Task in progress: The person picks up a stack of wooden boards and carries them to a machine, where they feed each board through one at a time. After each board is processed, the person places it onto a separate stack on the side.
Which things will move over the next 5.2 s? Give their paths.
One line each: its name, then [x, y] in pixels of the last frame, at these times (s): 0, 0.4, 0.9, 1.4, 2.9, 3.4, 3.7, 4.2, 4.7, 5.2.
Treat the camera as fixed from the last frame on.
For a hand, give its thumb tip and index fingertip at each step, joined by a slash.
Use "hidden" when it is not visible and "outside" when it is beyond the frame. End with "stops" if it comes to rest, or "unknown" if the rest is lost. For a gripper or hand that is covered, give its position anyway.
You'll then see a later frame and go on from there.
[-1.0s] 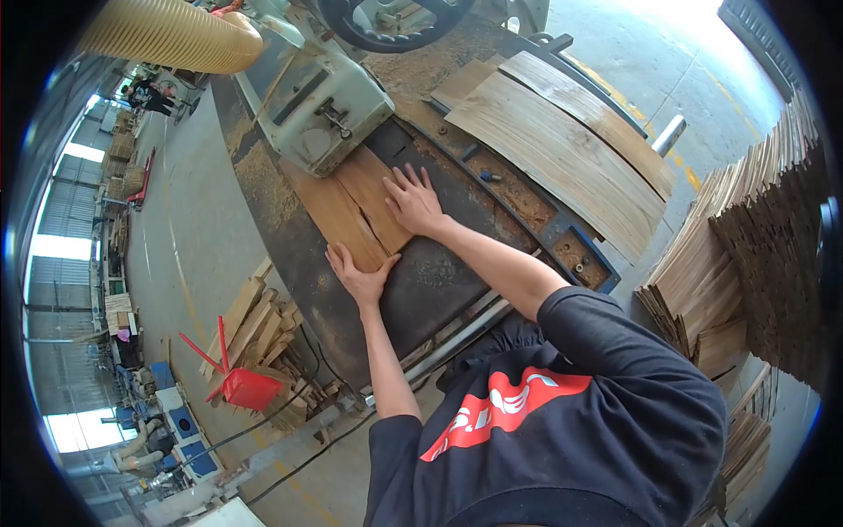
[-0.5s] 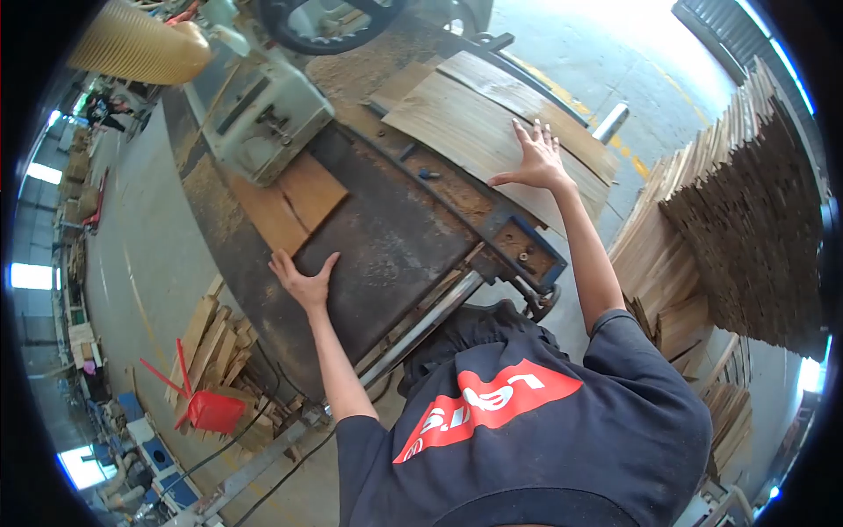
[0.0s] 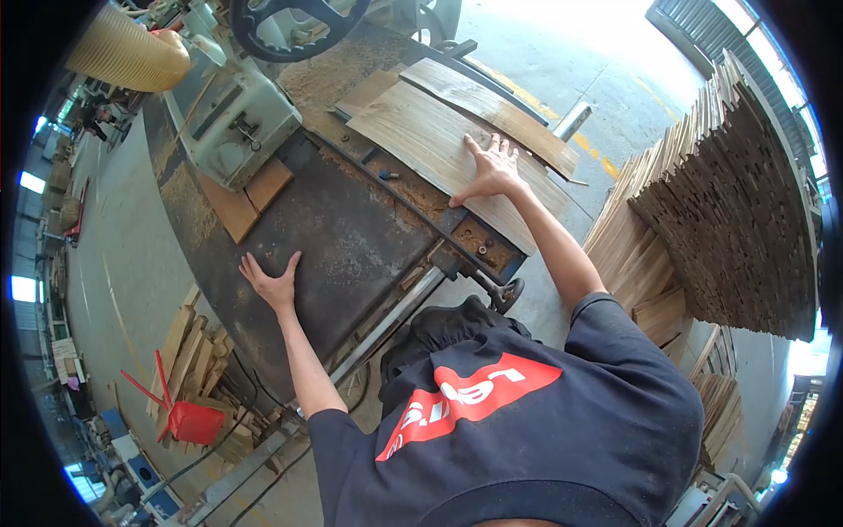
wide pale wooden board: [445, 149] [403, 202] [334, 291] [297, 297] [248, 209] [248, 209] [248, 209] hidden hidden hidden
narrow wooden board: [494, 112] [494, 112] [494, 112] [494, 112] [494, 112] [475, 100] [487, 123] [344, 252] [320, 253] [307, 232]
left hand: [295, 253]/[247, 252] [411, 312]/[342, 282] [430, 361]/[345, 335] [389, 347]/[324, 332] [311, 259]/[256, 256] [305, 256]/[261, 255] [300, 260]/[270, 256] [440, 328]/[356, 295] [393, 313]/[331, 295] [379, 294]/[321, 273]
right hand: [455, 208]/[471, 134] [407, 177]/[405, 176] [395, 226]/[352, 248] [369, 282]/[365, 249] [421, 162]/[430, 131] [501, 144]/[510, 115] [491, 125]/[493, 136] [372, 236]/[343, 266] [366, 284]/[357, 250] [352, 266]/[345, 238]

